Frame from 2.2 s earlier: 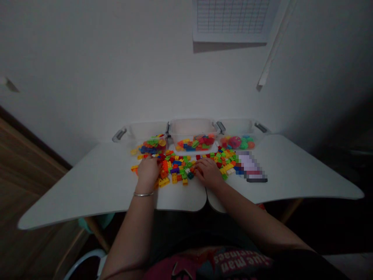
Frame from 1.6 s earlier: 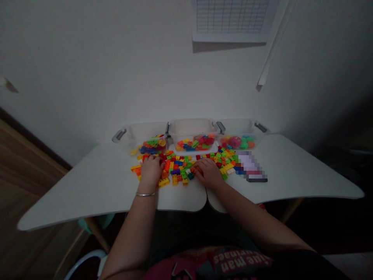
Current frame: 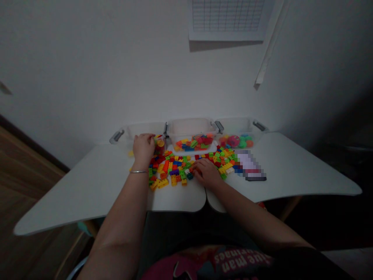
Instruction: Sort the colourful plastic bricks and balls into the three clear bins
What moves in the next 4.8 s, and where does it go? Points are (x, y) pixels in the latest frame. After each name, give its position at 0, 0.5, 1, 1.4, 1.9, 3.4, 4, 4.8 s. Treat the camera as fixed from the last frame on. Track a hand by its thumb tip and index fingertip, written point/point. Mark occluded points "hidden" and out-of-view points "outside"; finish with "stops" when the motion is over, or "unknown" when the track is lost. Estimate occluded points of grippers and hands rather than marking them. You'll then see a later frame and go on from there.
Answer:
orange brick: (196, 171) (196, 171) (196, 171) (196, 171) (196, 171) (193, 167) (203, 164) (196, 132)
left hand: (152, 138)/(155, 136) (158, 142)/(155, 133) (161, 175)/(159, 169) (162, 176)/(162, 173) (164, 173)/(162, 171) (169, 161)/(169, 155) (172, 164)/(171, 157) (172, 165)/(172, 159)
right hand: (195, 171)/(192, 170) (194, 170)/(192, 170) (195, 171)/(192, 170) (195, 171)/(192, 170) (194, 171)/(192, 170) (195, 170)/(193, 163) (199, 162)/(196, 157) (206, 134)/(205, 132)

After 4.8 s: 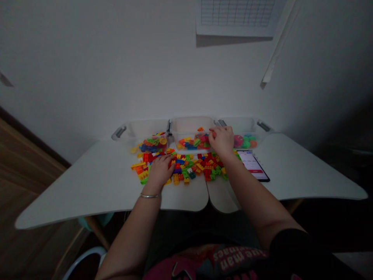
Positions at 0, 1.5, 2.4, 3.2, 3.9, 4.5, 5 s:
wide yellow brick: hidden (203, 166) (210, 142) (207, 135) (211, 136) stops
right hand: (211, 133)/(210, 130) (199, 169)/(202, 166) (212, 146)/(212, 143) (210, 137)/(209, 128) (186, 175)/(183, 162) (185, 178)/(181, 176) (191, 174)/(186, 169)

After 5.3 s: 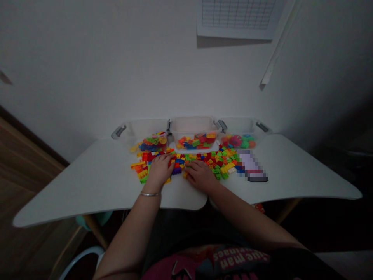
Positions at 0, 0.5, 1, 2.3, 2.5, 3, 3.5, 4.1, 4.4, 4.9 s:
long yellow brick: (185, 174) (185, 174) (187, 166) hidden hidden (203, 139) stops
small red brick: hidden hidden hidden hidden hidden hidden hidden hidden (192, 167) (197, 160)
right hand: (187, 175)/(182, 170) (185, 176)/(183, 171) (190, 169)/(188, 164) (206, 139)/(206, 129) (206, 140)/(206, 128) (190, 165)/(188, 158) (190, 169)/(189, 164) (189, 170)/(190, 166) (190, 168)/(190, 165) (194, 161)/(193, 156)

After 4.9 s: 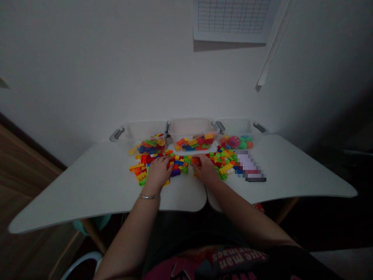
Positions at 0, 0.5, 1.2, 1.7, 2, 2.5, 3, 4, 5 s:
small red brick: (196, 162) (209, 132) hidden hidden hidden hidden hidden hidden hidden
light green brick: (185, 170) (185, 170) (185, 170) (185, 170) (185, 170) (187, 169) (200, 149) hidden hidden
right hand: (193, 162)/(192, 158) (209, 132)/(206, 131) (203, 139)/(200, 131) (183, 172)/(179, 167) (187, 171)/(180, 169) (191, 171)/(185, 168) (199, 152)/(201, 147) (199, 142)/(198, 132) (184, 173)/(181, 170)

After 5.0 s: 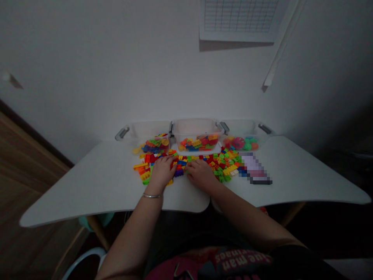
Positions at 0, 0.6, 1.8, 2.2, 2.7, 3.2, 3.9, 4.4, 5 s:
light green brick: hidden hidden (196, 152) (200, 153) (204, 154) (207, 154) (211, 128) (200, 140) (200, 140)
right hand: (188, 173)/(185, 170) (191, 172)/(186, 169) (197, 153)/(191, 151) (202, 149)/(198, 148) (211, 158)/(209, 155) (205, 156)/(203, 151) (213, 131)/(207, 130) (206, 138)/(204, 133) (191, 160)/(186, 155)

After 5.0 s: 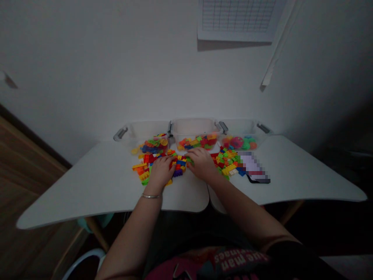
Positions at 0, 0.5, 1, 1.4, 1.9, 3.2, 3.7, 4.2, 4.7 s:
small red brick: hidden hidden hidden (194, 161) (208, 129) hidden hidden hidden hidden
small yellow brick: hidden hidden hidden hidden hidden hidden hidden (189, 171) (209, 141)
right hand: (189, 160)/(184, 155) (188, 169)/(186, 167) (189, 170)/(187, 168) (192, 160)/(189, 159) (210, 132)/(204, 128) (184, 172)/(179, 168) (188, 169)/(187, 170) (189, 172)/(187, 170) (207, 142)/(205, 140)

